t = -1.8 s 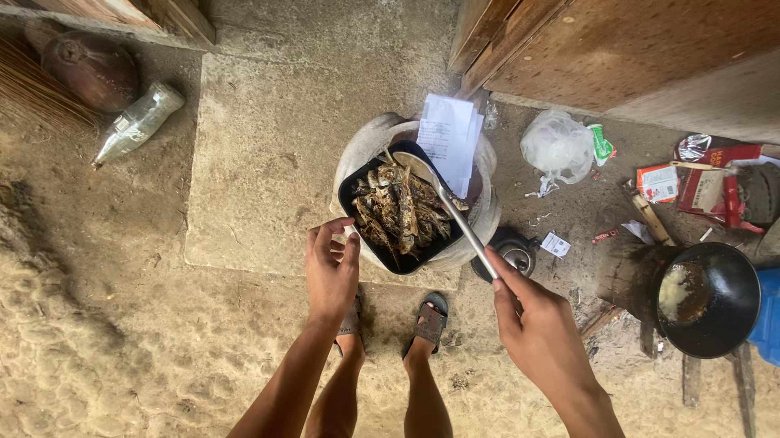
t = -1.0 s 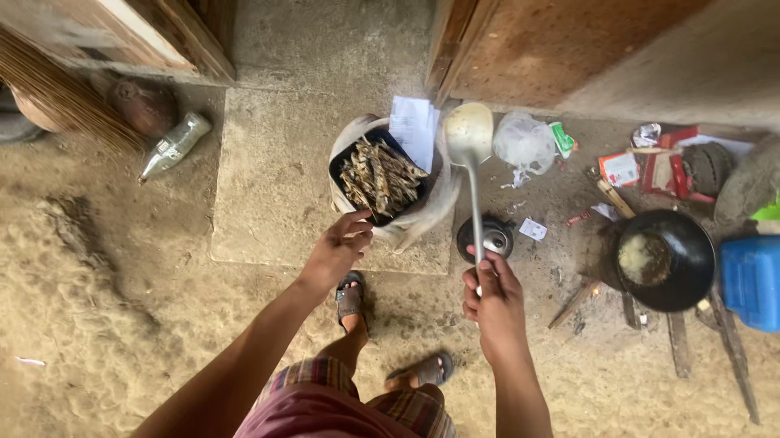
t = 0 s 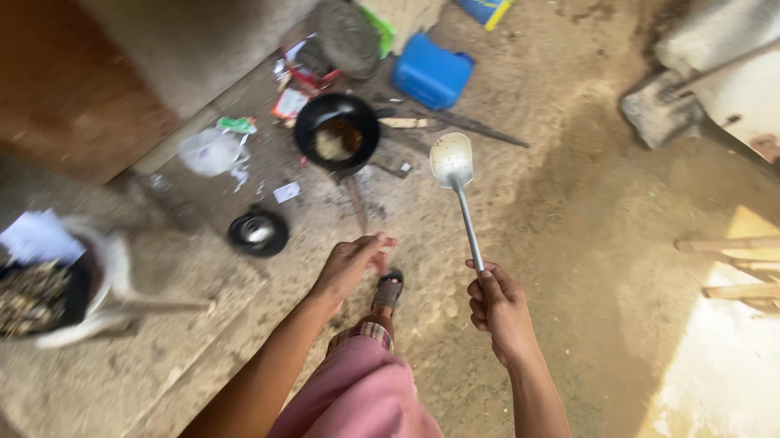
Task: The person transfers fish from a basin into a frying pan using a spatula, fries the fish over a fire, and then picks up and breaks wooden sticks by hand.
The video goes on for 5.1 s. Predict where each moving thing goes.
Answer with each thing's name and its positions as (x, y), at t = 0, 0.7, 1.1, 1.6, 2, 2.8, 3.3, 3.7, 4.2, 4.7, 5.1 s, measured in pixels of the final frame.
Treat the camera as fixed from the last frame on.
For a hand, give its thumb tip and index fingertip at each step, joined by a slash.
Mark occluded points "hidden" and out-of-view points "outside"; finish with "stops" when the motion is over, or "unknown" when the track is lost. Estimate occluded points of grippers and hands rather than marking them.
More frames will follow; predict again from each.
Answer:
metal spatula: (461, 195) (624, 50) outside outside outside outside outside outside outside outside outside
large black plastic basin: hidden hidden outside outside outside outside outside outside outside outside (569, 31)
left hand: (385, 235)/(396, 237) (558, 119)/(553, 108) outside outside outside outside outside outside outside outside outside
right hand: (484, 274)/(467, 266) (643, 104)/(624, 106) outside outside outside outside outside outside outside outside outside

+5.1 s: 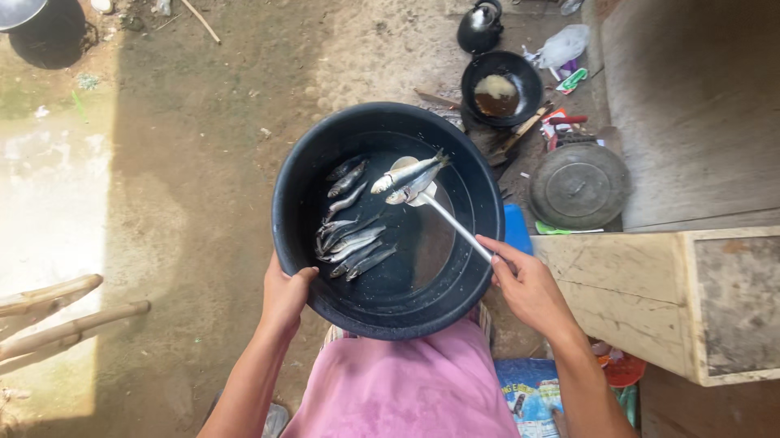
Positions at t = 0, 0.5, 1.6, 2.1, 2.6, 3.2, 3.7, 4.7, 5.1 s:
metal spatula: (439, 209) (358, 143) outside (489, 70) (501, 78) (508, 86) (515, 75) (485, 12) outside
large black plastic basin: (388, 221) (305, 156) outside outside (432, 9) outside (406, 3) (412, 2) outside
pair of small silver fish: (408, 180) (337, 125) outside (499, 73) (508, 85) stops
pair of small silver fish: (347, 190) (259, 131) outside outside outside outside outside outside outside
small silver fish: (345, 168) (250, 110) outside outside outside outside outside outside outside
left hand: (314, 270)/(301, 240) (243, 214)/(232, 196) outside outside (382, 9)/outside outside (355, 5)/outside outside outside
right hand: (491, 258)/(477, 234) (406, 182)/(395, 165) (448, 28)/(461, 22) (470, 87)/(479, 87) (486, 93)/(495, 93) (491, 95)/(497, 102) (497, 87)/(507, 91) (461, 35)/(475, 35) outside

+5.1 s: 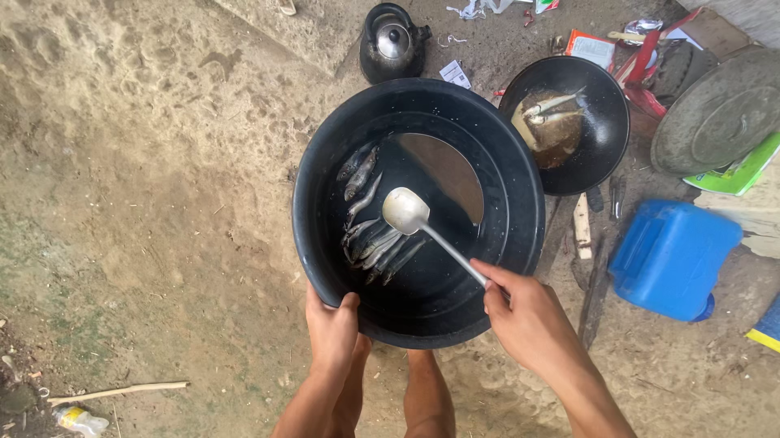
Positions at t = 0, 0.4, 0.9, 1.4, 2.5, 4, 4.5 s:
metal spatula: (429, 231) (406, 227) (422, 218) (437, 221) (644, 168) (617, 143) (565, 150)
large black plastic basin: (418, 213) (420, 232) (430, 224) (443, 217) (426, 204) (413, 210) (400, 215)
pair of small silver fish: (362, 186) (365, 196) (391, 190) (405, 191) (615, 128) (566, 129) (566, 129)
small silver fish: (353, 163) (359, 173) (381, 167) (391, 174) (400, 165) (390, 169) (377, 178)
left hand: (353, 296)/(331, 264) (348, 310)/(327, 274) (349, 300)/(334, 267) (364, 293)/(349, 266) (375, 285)/(357, 263) (373, 294)/(352, 272) (364, 300)/(341, 278)
right hand: (485, 282)/(477, 259) (467, 270)/(455, 256) (480, 286)/(468, 260) (491, 281)/(478, 254) (676, 246)/(669, 222) (629, 196)/(633, 182) (576, 201)/(581, 179)

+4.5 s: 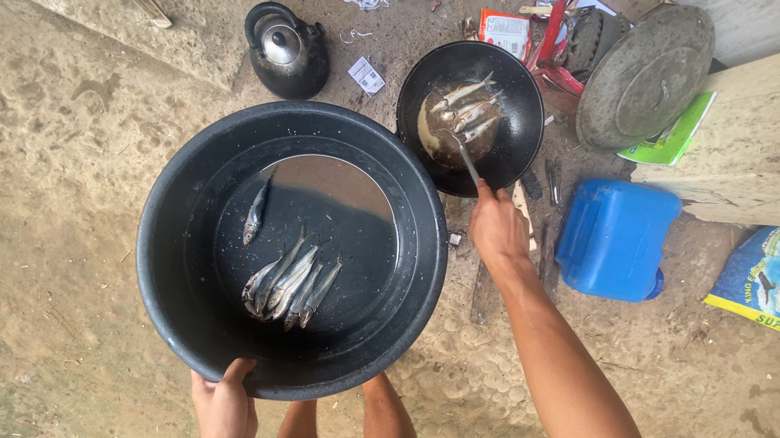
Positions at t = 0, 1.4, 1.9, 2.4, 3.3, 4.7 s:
metal spatula: (462, 151) (284, 261) (236, 254) (275, 253) (525, 194) (506, 150)
large black plastic basin: (291, 249) (289, 266) (260, 286) (262, 271) (290, 229) (289, 232)
small silver fish: (256, 212) (262, 206) (221, 202) (252, 187) (495, 146) (479, 143)
left hand: (251, 360)/(224, 337) (210, 372)/(188, 335) (173, 396)/(157, 353) (175, 382)/(157, 342) (233, 338)/(203, 307) (247, 345)/(216, 320)
right hand: (481, 207)/(485, 182) (348, 325)/(339, 293) (302, 320)/(294, 293) (340, 336)/(332, 303) (565, 270)/(559, 246) (538, 203)/(531, 178)

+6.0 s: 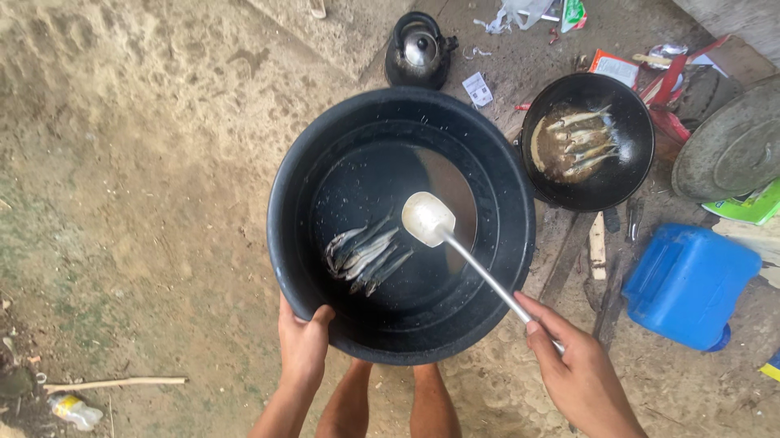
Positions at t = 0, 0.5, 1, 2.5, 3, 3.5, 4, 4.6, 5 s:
metal spatula: (461, 249) (461, 234) (619, 182) (428, 246) (378, 244) (385, 239) (451, 227) (639, 183) (608, 177)
large black plastic basin: (401, 225) (382, 248) (409, 236) (411, 199) (404, 218) (419, 221) (422, 196) stops
small silver fish: hidden hidden hidden hidden hidden (344, 206) (409, 182) (605, 137) (576, 148)
left hand: (330, 308)/(308, 273) (313, 327)/(295, 296) (342, 312)/(326, 286) (349, 292)/(315, 250) (326, 303)/(299, 258) (333, 301)/(302, 254) (342, 287)/(329, 258) (369, 283)/(353, 255) (382, 282)/(361, 256)
right hand: (525, 326)/(515, 288) (504, 345)/(504, 310) (641, 289)/(646, 260) (499, 285)/(479, 265) (461, 289)/(445, 275) (460, 296)/(446, 273) (533, 303)/(519, 272) (722, 250)/(713, 227) (652, 211)/(650, 198)

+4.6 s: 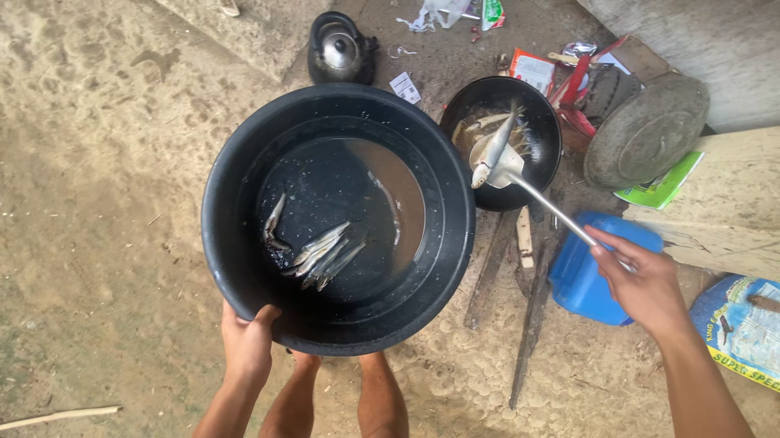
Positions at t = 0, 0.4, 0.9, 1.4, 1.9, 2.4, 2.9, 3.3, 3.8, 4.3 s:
metal spatula: (529, 190) (516, 178) (502, 146) (498, 174) (507, 150) (501, 151) (480, 171) (486, 170) (551, 207) (604, 408)
large black plastic basin: (339, 219) (341, 213) (328, 212) (326, 218) (318, 220) (319, 216) (317, 219) (313, 215) (338, 231) (403, 375)
small silver fish: (494, 148) (485, 152) (468, 144) (479, 146) (473, 149) (473, 149) (462, 140) (464, 147) stops
left hand: (276, 309)/(259, 280) (296, 303)/(273, 278) (289, 307)/(268, 287) (284, 316)/(264, 294) (279, 317)/(258, 297) (278, 315)/(257, 295) (273, 317)/(256, 298) (269, 318)/(251, 299) (265, 321)/(249, 299) (279, 430)/(278, 378)
right hand: (596, 250)/(591, 229) (554, 209)/(553, 196) (534, 187)/(529, 170) (541, 207)/(524, 190) (523, 179)/(527, 168) (514, 184)/(518, 172) (507, 206)/(507, 189) (506, 210)/(507, 194) (551, 281)/(535, 265) outside

